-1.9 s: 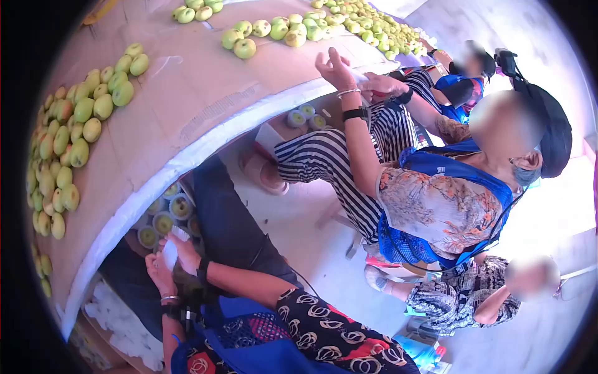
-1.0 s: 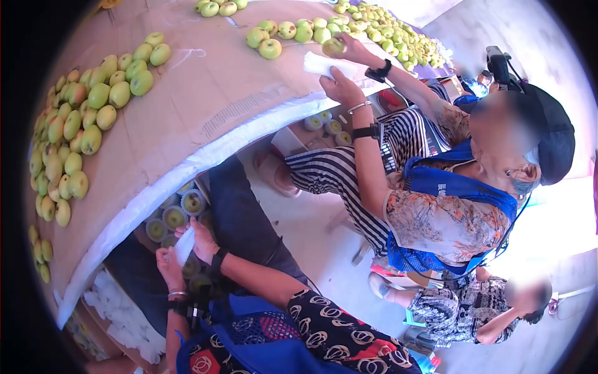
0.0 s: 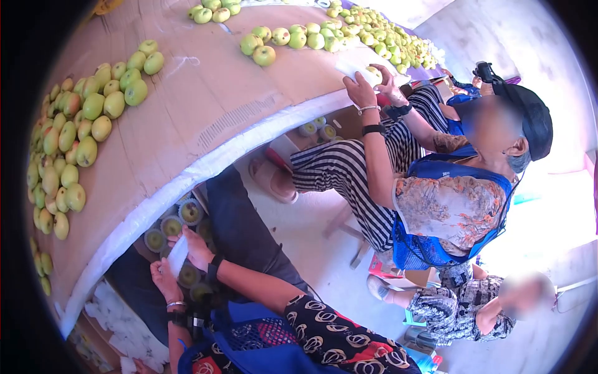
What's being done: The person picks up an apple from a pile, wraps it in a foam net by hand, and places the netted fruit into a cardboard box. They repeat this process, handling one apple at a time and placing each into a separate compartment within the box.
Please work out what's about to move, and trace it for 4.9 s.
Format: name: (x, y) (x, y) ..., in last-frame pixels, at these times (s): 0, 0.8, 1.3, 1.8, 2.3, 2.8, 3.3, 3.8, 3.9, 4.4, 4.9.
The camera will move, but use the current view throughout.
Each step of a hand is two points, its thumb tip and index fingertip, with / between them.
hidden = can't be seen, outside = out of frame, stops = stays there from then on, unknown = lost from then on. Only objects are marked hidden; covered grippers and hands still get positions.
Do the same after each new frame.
white foam net: (178, 254) (176, 257) (184, 252) (242, 213) (241, 212) (240, 214) (238, 213) (222, 220) (207, 231) (167, 269) (184, 275)
left hand: (163, 260)/(165, 265) (154, 259)/(159, 260) (168, 244)/(168, 241) (159, 241)/(163, 239) (168, 248)/(173, 246) (172, 249)/(173, 244) (172, 247)/(175, 243) (179, 253)/(178, 248) (177, 253)/(175, 248) (157, 261)/(167, 256) (169, 267)/(169, 265)
right hand: (185, 226)/(179, 235) (181, 236)/(182, 245) (191, 237)/(197, 236) (254, 197)/(261, 195) (255, 196)/(262, 196) (254, 198)/(262, 196) (254, 195)/(261, 195) (234, 199)/(241, 198) (211, 215)/(217, 212) (169, 270)/(174, 271) (178, 266)/(177, 267)

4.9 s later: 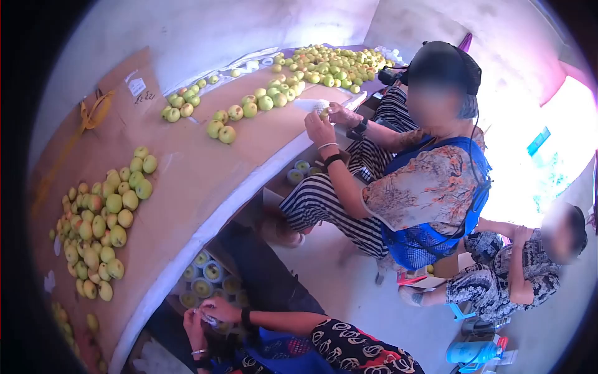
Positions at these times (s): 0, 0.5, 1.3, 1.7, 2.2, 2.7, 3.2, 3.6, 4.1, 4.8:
white foam net: (207, 317) (204, 315) (197, 314) (201, 315) (199, 314) (198, 308) (206, 309) (210, 314) stops
left hand: (194, 312)/(195, 312) (207, 322)/(205, 315) (199, 315)/(202, 316) (200, 319)/(205, 317) (199, 317)/(203, 315) (183, 311)/(197, 304) (204, 313)/(201, 311) (195, 313)/(197, 315) (188, 316)/(192, 316) (192, 318)/(193, 315)
right hand: (200, 309)/(201, 311) (204, 314)/(204, 312) (201, 316)/(204, 311) (204, 315)/(204, 311) (204, 316)/(201, 311) (203, 313)/(198, 307) (200, 291)/(201, 288) (204, 296)/(207, 295) (206, 295)/(212, 297) (204, 295)/(211, 300)

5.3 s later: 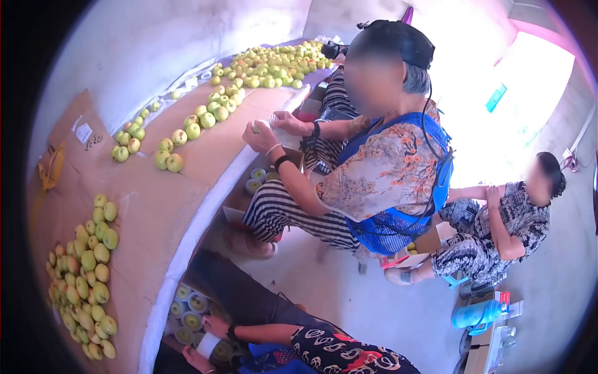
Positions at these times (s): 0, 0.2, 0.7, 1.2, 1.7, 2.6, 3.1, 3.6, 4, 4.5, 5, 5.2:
right hand: (204, 323)/(203, 322) (204, 324)/(204, 323) (205, 324)/(205, 324) (205, 325)/(205, 325) (203, 326)/(204, 326) (196, 328)/(204, 330) (196, 337)/(202, 335) (195, 337)/(198, 333) (194, 330)/(199, 330) (198, 327)/(203, 328) (197, 334)/(205, 334) (195, 334)/(205, 334)

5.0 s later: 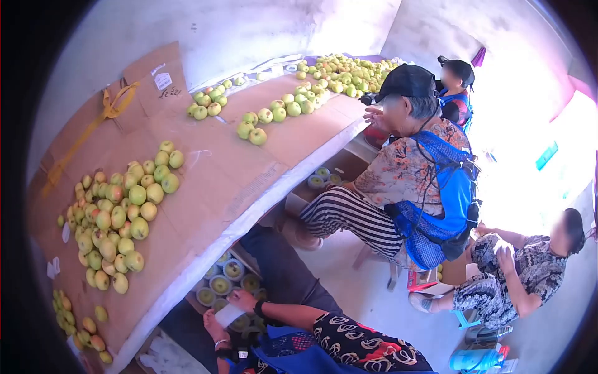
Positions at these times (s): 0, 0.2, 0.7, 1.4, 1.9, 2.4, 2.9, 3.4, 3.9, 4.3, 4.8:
white foam net: (228, 314) (227, 314) (217, 314) (240, 299) (229, 294) (229, 300) (231, 302) (232, 313) (212, 317) (202, 312) (205, 333)
left hand: (209, 312)/(212, 310) (208, 313)/(212, 311) (200, 319)/(199, 314) (224, 302)/(204, 289) (240, 298)/(223, 289) (234, 307)/(221, 297) (233, 309)/(223, 295) (241, 316)/(233, 304) (225, 334)/(199, 314) (201, 327)/(192, 321) (203, 340)/(203, 333)
right hand: (226, 298)/(234, 300) (223, 297)/(232, 300) (215, 291)/(215, 289) (235, 274)/(236, 273) (235, 296)/(237, 287) (237, 302)/(235, 295) (237, 298)/(236, 298) (233, 320)/(231, 319) (218, 315)/(215, 315) (217, 310)/(214, 314) (222, 331)/(214, 334)

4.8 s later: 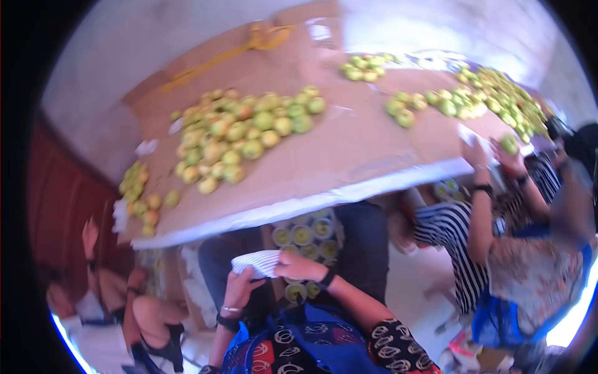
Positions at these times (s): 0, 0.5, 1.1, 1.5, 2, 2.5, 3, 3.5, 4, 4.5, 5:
white foam net: (256, 264) (220, 247) (234, 237) (233, 238) (241, 236) (245, 236) (239, 235) stops
yellow-green apple: (270, 101) (270, 101) (270, 101) (272, 101) (253, 145) (257, 164) (268, 172) (263, 222) (281, 215) (285, 208) (274, 203)
left hand: (249, 268)/(254, 262) (217, 256)/(214, 249) (229, 246)/(222, 237) (228, 244)/(219, 233) (232, 243)/(222, 233) (237, 242)/(228, 232) (232, 241)/(220, 232) (230, 242)/(219, 232) (229, 238)/(217, 228) (229, 238)/(213, 229) (234, 244)/(218, 234)
right hand: (272, 271)/(263, 269) (285, 209)/(284, 198) (252, 109)/(265, 95) (267, 108)/(271, 102) (257, 151)/(250, 140) (267, 172)/(253, 155) (261, 175)/(263, 166) (260, 234)/(259, 213) (278, 210)/(280, 204) (293, 187)/(283, 195) (280, 206)/(278, 193)

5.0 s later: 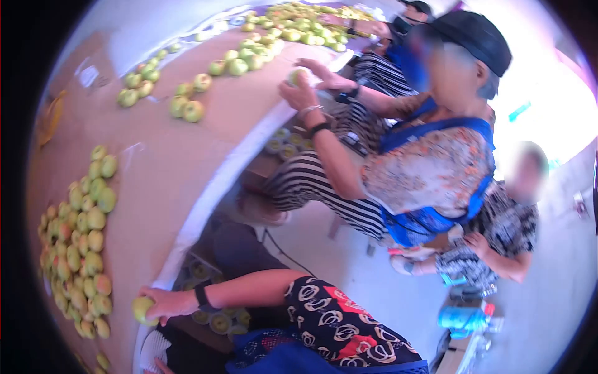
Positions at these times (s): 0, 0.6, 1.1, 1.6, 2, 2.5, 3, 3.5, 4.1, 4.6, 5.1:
white foam net: (153, 349) (153, 351) (153, 353) (178, 349) (194, 344) (197, 347) (191, 337) (199, 339) (200, 335) (197, 348) (213, 344)
yellow-green apple: (146, 309) (184, 315) hidden (207, 331) (216, 338) (213, 345) (202, 344) (207, 341) (210, 338) (202, 350) (215, 345)
left hand: (164, 360)/(149, 364) (156, 355)/(152, 365) (146, 372)/(140, 370) (178, 363)/(168, 355) (198, 356)/(187, 342) (207, 361)/(194, 344) (189, 352)/(184, 342) (199, 347)/(197, 344) (203, 348)/(199, 347) (198, 352)/(182, 345) (216, 348)/(200, 335)
right hand: (150, 318)/(138, 303) (184, 321)/(174, 306) unknown

